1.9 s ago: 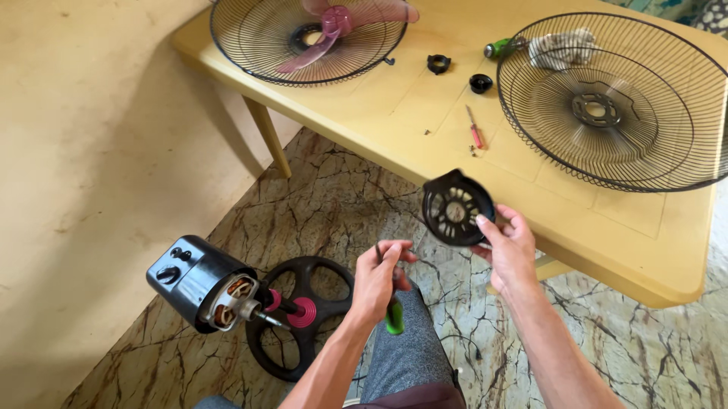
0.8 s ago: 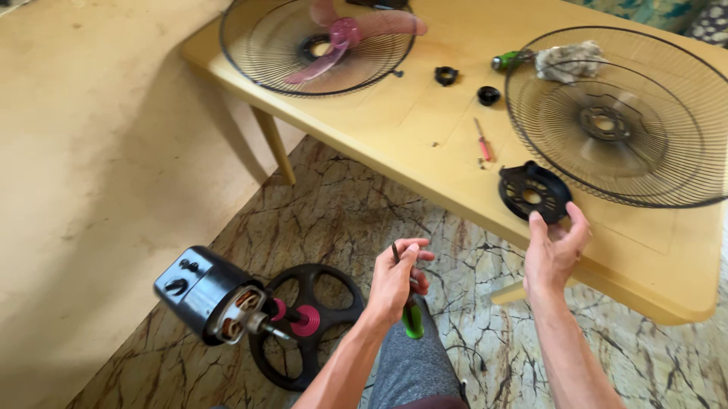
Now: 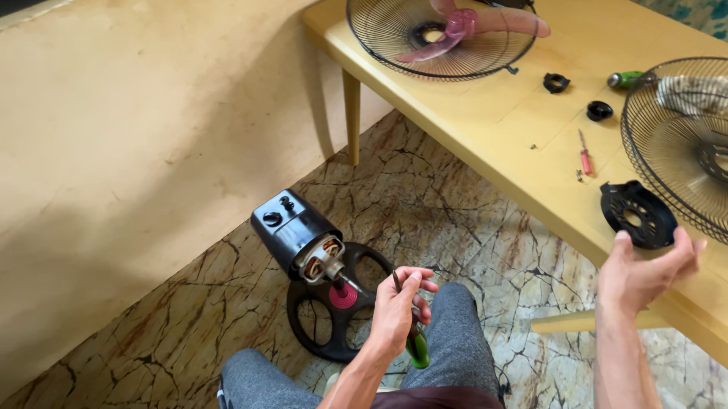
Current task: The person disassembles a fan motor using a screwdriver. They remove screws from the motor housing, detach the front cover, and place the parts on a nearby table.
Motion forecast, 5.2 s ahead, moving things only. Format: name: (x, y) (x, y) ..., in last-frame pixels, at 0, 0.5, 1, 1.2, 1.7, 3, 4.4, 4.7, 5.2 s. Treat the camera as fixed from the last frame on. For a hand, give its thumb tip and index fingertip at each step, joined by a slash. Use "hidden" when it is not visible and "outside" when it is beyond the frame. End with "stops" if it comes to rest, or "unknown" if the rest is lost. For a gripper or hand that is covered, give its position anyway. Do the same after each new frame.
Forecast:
long green-handled screwdriver: (412, 329) (382, 339) (315, 331) (311, 323) (301, 314) (311, 308) (351, 244) stops
left hand: (415, 272)/(428, 275) (385, 282)/(396, 296) (281, 285)/(299, 289) (287, 288)/(300, 286) (285, 301)/(300, 289) (304, 301)/(307, 290) (288, 241)/(275, 241) (283, 243)/(278, 243) (302, 258)/(278, 252)
right hand: (626, 236)/(681, 233) (440, 284)/(433, 284) (325, 355)/(325, 326) (321, 345)/(323, 325) (311, 325)/(308, 313) (322, 335)/(315, 304) (334, 267)/(347, 259) (335, 263)/(346, 259) (332, 263)/(341, 257)

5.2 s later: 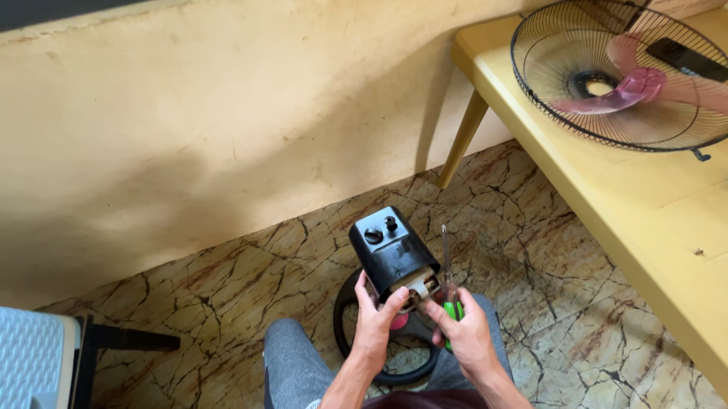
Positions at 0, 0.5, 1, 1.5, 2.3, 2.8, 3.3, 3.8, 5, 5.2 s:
long green-handled screwdriver: (450, 290) (441, 278) (410, 249) (412, 258) (435, 279) (443, 271) (420, 274) (422, 275) (446, 232) (458, 256)
black fan motor on stand: (394, 254) (380, 253) (339, 261) (341, 268) (347, 264) (336, 296) (349, 320) (367, 329) (411, 281) (405, 286)
left hand: (402, 290)/(369, 266) (392, 286)/(369, 262) (375, 288)/(335, 273) (353, 304)/(332, 288) (302, 268)/(308, 258) (275, 287)/(295, 274) (288, 291)/(319, 286) (326, 309)/(355, 282) (377, 268)/(383, 248) (370, 274)/(383, 260)
right hand: (427, 304)/(433, 298) (421, 294)/(422, 285) (404, 273)/(402, 269) (404, 279)/(400, 272) (419, 307)/(421, 284) (441, 268)/(429, 264) (413, 267)/(406, 269) (414, 271)/(405, 268) (441, 230)/(432, 230) (454, 255)/(448, 255)

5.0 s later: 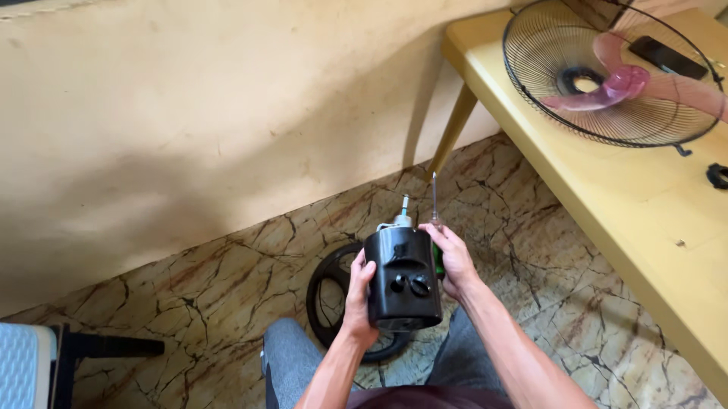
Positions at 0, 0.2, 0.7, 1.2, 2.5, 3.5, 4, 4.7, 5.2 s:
long green-handled screwdriver: (436, 228) (448, 252) (446, 299) (452, 319) (463, 365) (457, 386) (457, 391) (452, 390) (460, 389)
left hand: (369, 265)/(373, 246) (361, 271)/(374, 258) (362, 283)/(390, 282) (380, 306)/(389, 287) (390, 287)/(406, 280) (384, 294)/(404, 288) (390, 294)/(405, 287) (392, 287)/(405, 281) (402, 289)/(402, 278)
right hand: (431, 227)/(422, 228) (443, 251)/(437, 252) (442, 303)/(434, 293) (447, 322)/(439, 310) (458, 375)/(449, 362) (455, 405)/(449, 387) (453, 404)/(449, 391) (467, 396)/(439, 404) (472, 386)/(446, 398)

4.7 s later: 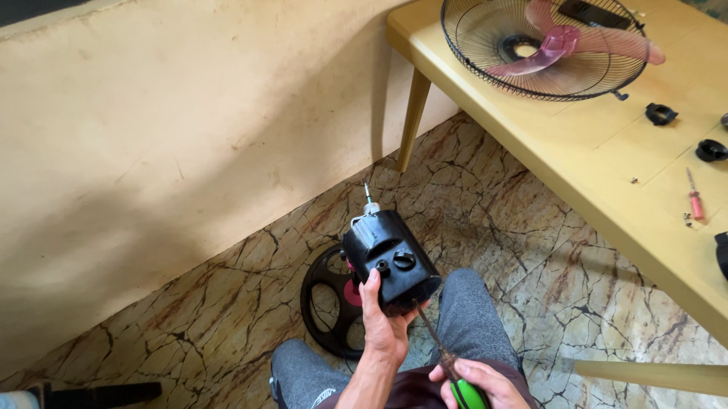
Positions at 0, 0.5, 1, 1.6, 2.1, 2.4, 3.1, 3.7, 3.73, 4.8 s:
long green-handled screwdriver: (447, 362) (454, 359) (456, 349) (455, 356) stops
right hand: (462, 364)/(438, 378) (464, 354)/(442, 371) (456, 357)/(461, 373) (470, 365)/(451, 353) (473, 356)/(441, 364) (463, 358)/(441, 368) (461, 358)/(449, 366) (450, 365)/(449, 367) (451, 359)/(446, 364) (439, 321)/(429, 339)

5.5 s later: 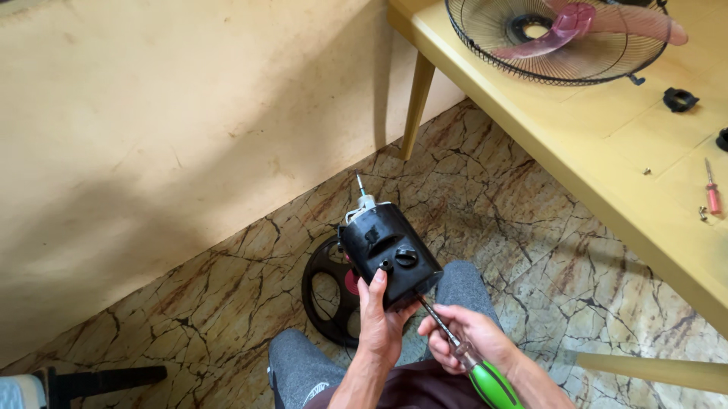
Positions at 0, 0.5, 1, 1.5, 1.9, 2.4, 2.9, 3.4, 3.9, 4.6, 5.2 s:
long green-handled screwdriver: (466, 356) (455, 360) (463, 357) (466, 354) (473, 350) (468, 352) (468, 351) (472, 348) (473, 343) (480, 339) (472, 352)
right hand: (439, 307)/(427, 330) (433, 313)/(428, 326) (436, 298)/(425, 320) (436, 305)/(431, 315) (429, 304)/(429, 310) (433, 302)/(427, 308) (435, 288)/(422, 301) (428, 295)/(426, 299) (434, 288)/(425, 298) (429, 295)/(428, 296) (426, 299)/(419, 300)

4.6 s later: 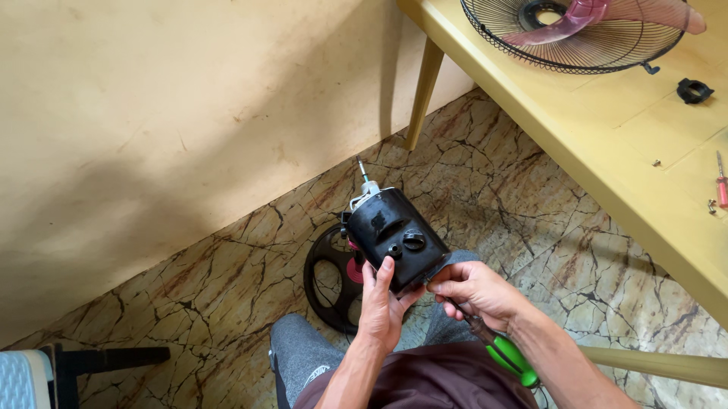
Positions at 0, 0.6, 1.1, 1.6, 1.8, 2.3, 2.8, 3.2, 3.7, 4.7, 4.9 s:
long green-handled screwdriver: (483, 333) (475, 346) (477, 352) (479, 353) (477, 356) (460, 352) (455, 336) (448, 341) (473, 340) (464, 349) (463, 347)
right hand: (433, 287)/(432, 288) (430, 291)/(423, 292) (437, 287)/(423, 292) (437, 284)/(432, 298) (437, 285)/(434, 297) (447, 299)/(430, 303) (433, 293)/(431, 301) (445, 313)/(423, 316) (465, 300)/(440, 311) (441, 311)/(424, 319) (441, 309)/(422, 320)

